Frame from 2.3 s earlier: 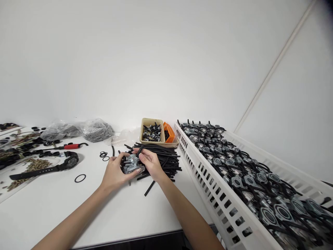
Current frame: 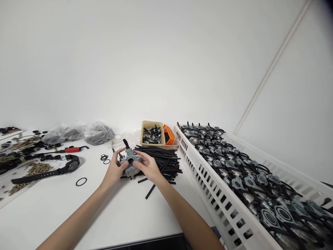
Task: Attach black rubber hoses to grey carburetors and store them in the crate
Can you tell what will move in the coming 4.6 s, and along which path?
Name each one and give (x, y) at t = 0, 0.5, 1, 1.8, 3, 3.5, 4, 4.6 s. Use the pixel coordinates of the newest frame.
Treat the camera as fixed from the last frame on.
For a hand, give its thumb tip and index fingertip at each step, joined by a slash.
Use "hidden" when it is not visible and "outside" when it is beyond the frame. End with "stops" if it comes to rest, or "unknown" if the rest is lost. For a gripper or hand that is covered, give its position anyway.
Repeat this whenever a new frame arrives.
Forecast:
grey carburetor: (130, 162) (134, 167) (123, 162) (114, 158) (115, 158) (116, 157) (118, 158) (121, 160)
long black rubber hose: hidden hidden hidden hidden (169, 140) (173, 144) (169, 150) (163, 156)
left hand: (129, 159)/(125, 149) (127, 166)/(134, 150) (114, 154)/(127, 153) (107, 153)/(117, 150) (108, 152)/(118, 150) (109, 151)/(120, 150) (112, 151)/(120, 150) (115, 151)/(120, 153)
right hand: (132, 164)/(133, 152) (139, 159)/(133, 154) (147, 152)/(145, 148) (154, 157)/(153, 154) (167, 145)/(167, 136) (159, 147)/(154, 150) (152, 150)/(149, 151) (134, 161)/(134, 163)

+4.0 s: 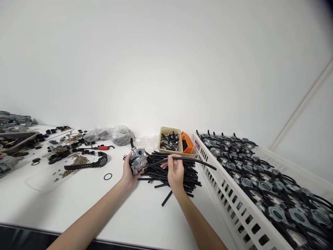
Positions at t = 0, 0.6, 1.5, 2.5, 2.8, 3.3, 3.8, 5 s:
grey carburetor: (138, 160) (141, 162) (139, 164) (142, 164) (144, 166) (144, 168) (146, 170) (149, 174)
long black rubber hose: (187, 159) (181, 164) (179, 183) (159, 151) (155, 153) (141, 146) (146, 147) (128, 161)
left hand: (134, 153)/(140, 153) (136, 154)/(140, 155) (133, 155)/(136, 158) (137, 155)/(143, 157) (139, 157)/(144, 159) (136, 156)/(147, 161) (137, 156)/(150, 163) (143, 157)/(153, 170)
right hand: (170, 157)/(167, 157) (152, 165)/(152, 167) (147, 172)/(152, 175) (152, 164)/(161, 159) (150, 167)/(155, 155) (152, 174)/(152, 152) (152, 180)/(151, 154) (154, 188)/(149, 160)

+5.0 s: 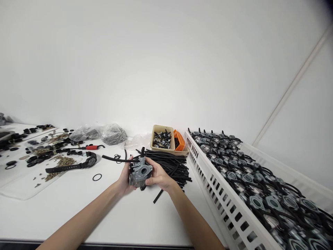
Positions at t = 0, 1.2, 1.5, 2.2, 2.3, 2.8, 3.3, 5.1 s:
grey carburetor: (140, 172) (129, 157) (131, 157) (135, 160) (134, 160) (138, 164) (139, 170) (270, 82)
long black rubber hose: (119, 160) (139, 164) (141, 164) (143, 165) (144, 164) (146, 162) (140, 176) (285, 89)
left hand: (134, 156)/(144, 168) (132, 155)/(125, 153) (133, 154)/(129, 154) (135, 155)/(134, 155) (134, 154)/(134, 154) (138, 156)/(138, 155) (136, 158)/(144, 162) unknown
right hand: (145, 186)/(140, 159) (144, 167)/(139, 165) (150, 166)/(142, 165) (150, 165)/(144, 166) (147, 166)/(144, 163) (144, 164)/(149, 156) (152, 156)/(150, 149) (292, 90)/(310, 93)

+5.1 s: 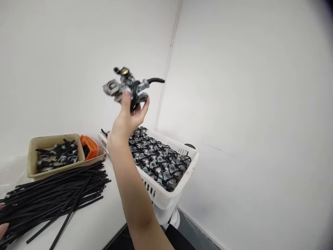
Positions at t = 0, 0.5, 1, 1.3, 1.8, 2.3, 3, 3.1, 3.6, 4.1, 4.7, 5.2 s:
grey carburetor: (126, 88) (140, 110) (132, 127) (129, 135) (130, 136) hidden hidden hidden hidden hidden hidden hidden
small fuel filter with short black hose: hidden hidden hidden hidden hidden hidden hidden hidden hidden (52, 153) (60, 173) (78, 168)
right hand: (131, 95)/(147, 96) (136, 109)/(144, 102) unknown

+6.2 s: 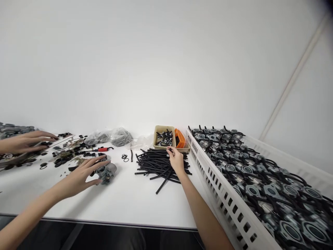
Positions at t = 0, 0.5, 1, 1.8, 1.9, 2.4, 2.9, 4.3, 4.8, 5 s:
grey carburetor: (106, 173) (108, 173) (116, 174) (129, 177) (129, 175) (131, 170) (151, 161) (148, 161) stops
small fuel filter with short black hose: (170, 149) (169, 152) (167, 153) (166, 153) (166, 153) (169, 149) (170, 148) (158, 155) stops
left hand: (101, 177)/(109, 160) (103, 179)/(117, 166) unknown
right hand: (168, 150)/(167, 147) (166, 151)/(164, 149) (165, 152)/(163, 150) (164, 153)/(162, 150) (164, 153)/(162, 151) (168, 148)/(167, 148) (172, 145)/(169, 145) (156, 155)/(154, 154) stops

